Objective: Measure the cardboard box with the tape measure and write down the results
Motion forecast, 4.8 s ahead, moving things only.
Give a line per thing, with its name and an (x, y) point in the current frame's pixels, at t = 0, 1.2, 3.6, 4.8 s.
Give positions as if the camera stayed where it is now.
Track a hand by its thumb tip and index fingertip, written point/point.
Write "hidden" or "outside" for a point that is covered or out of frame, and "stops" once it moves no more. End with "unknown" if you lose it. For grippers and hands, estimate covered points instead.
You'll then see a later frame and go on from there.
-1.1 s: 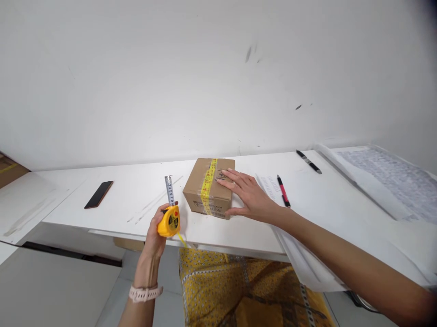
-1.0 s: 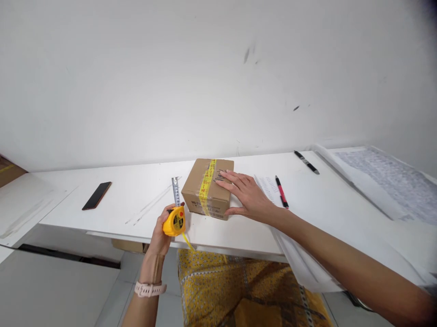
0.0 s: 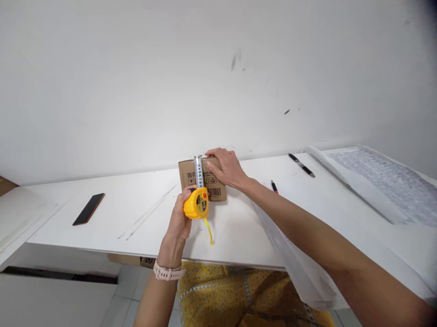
yellow tape measure: (197, 203) (204, 218) outside (288, 233)
red and black pen: (274, 187) (274, 187) (274, 187) (326, 161)
left hand: (191, 191)/(198, 189) (202, 209)/(204, 201) outside (297, 219)/(289, 209)
right hand: (208, 162)/(204, 156) (209, 155)/(197, 151) outside (299, 175)/(297, 174)

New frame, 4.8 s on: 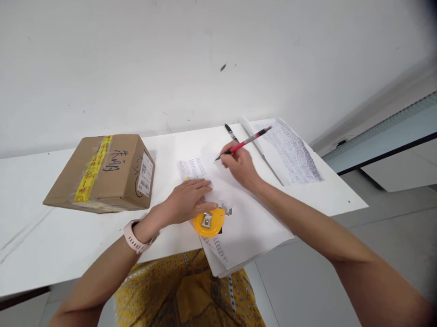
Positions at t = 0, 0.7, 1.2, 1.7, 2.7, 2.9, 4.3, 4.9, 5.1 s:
red and black pen: (243, 144) (223, 164) (222, 165) (221, 166) (222, 166) stops
left hand: (217, 207)/(213, 193) (209, 200)/(209, 192) stops
right hand: (222, 158)/(221, 157) (205, 170)/(213, 175) (204, 172)/(213, 176) (204, 174)/(213, 177) (205, 172)/(214, 176) (205, 173)/(214, 176) (206, 171)/(215, 174) stops

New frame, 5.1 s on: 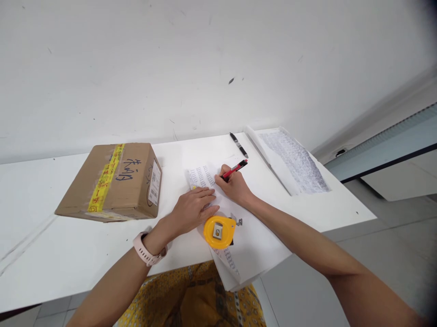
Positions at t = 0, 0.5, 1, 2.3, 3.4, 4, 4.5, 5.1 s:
yellow tape measure: (218, 233) (218, 233) (222, 227) (64, 306) (54, 312) outside outside (11, 214)
red and black pen: (233, 171) (232, 178) (212, 180) stops
left hand: (218, 207)/(218, 200) (216, 204)/(217, 199) (227, 243)/(224, 214) outside/(58, 308) outside/(58, 294) outside outside/(1, 182) (14, 188)/(44, 193)
right hand: (216, 177)/(225, 181) (234, 170)/(221, 167) (233, 167)/(221, 166) (110, 144)/(118, 148) (113, 140)/(114, 144) (136, 145)/(125, 144) (121, 196)/(137, 203) (122, 195)/(122, 195)

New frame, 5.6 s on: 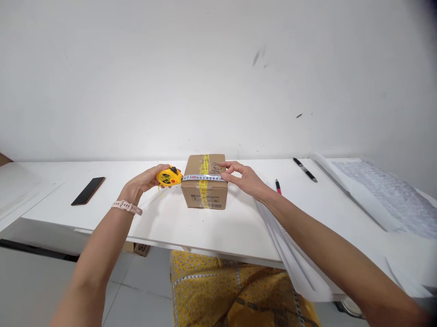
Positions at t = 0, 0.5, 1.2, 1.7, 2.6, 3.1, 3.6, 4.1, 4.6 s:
yellow tape measure: (170, 177) (169, 175) (169, 175) (174, 250) (175, 214) (199, 203) (198, 201) (198, 207) (199, 208)
cardboard box with yellow tape: (205, 182) (205, 182) (205, 182) (205, 182) (210, 184) (201, 175) (201, 172) (202, 167) (202, 168)
left hand: (172, 165)/(178, 173) (170, 170)/(176, 171) (173, 173)/(180, 175) (173, 242)/(188, 226) (172, 204)/(178, 197) (198, 193)/(201, 188) (198, 186)/(203, 186) (202, 198)/(201, 192) (202, 199)/(203, 194)
right hand: (222, 175)/(228, 179) (222, 175)/(227, 179) (223, 174)/(228, 178) (229, 174)/(221, 169) (221, 166)/(220, 164) (213, 151)/(204, 141) (213, 149)/(199, 148) (213, 145)/(202, 146) (214, 146)/(202, 146)

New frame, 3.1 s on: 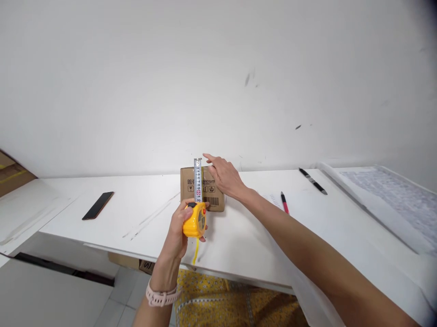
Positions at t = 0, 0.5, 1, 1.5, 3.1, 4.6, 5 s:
yellow tape measure: (195, 220) (197, 217) (198, 223) (198, 224) (287, 317) (265, 193) (261, 195)
red and black pen: (285, 203) (285, 203) (285, 203) (285, 203) (285, 203) (303, 205) (312, 192)
left hand: (194, 209)/(199, 204) (195, 203)/(201, 202) (200, 214)/(202, 208) (201, 215)/(203, 209) outside/(265, 268) (279, 217)/(273, 190) (288, 220)/(291, 217)
right hand: (211, 167)/(203, 157) (211, 165)/(199, 163) (212, 161)/(201, 161) (213, 161)/(201, 162) (307, 274)/(293, 277) (309, 196)/(308, 201) (290, 191)/(293, 193)

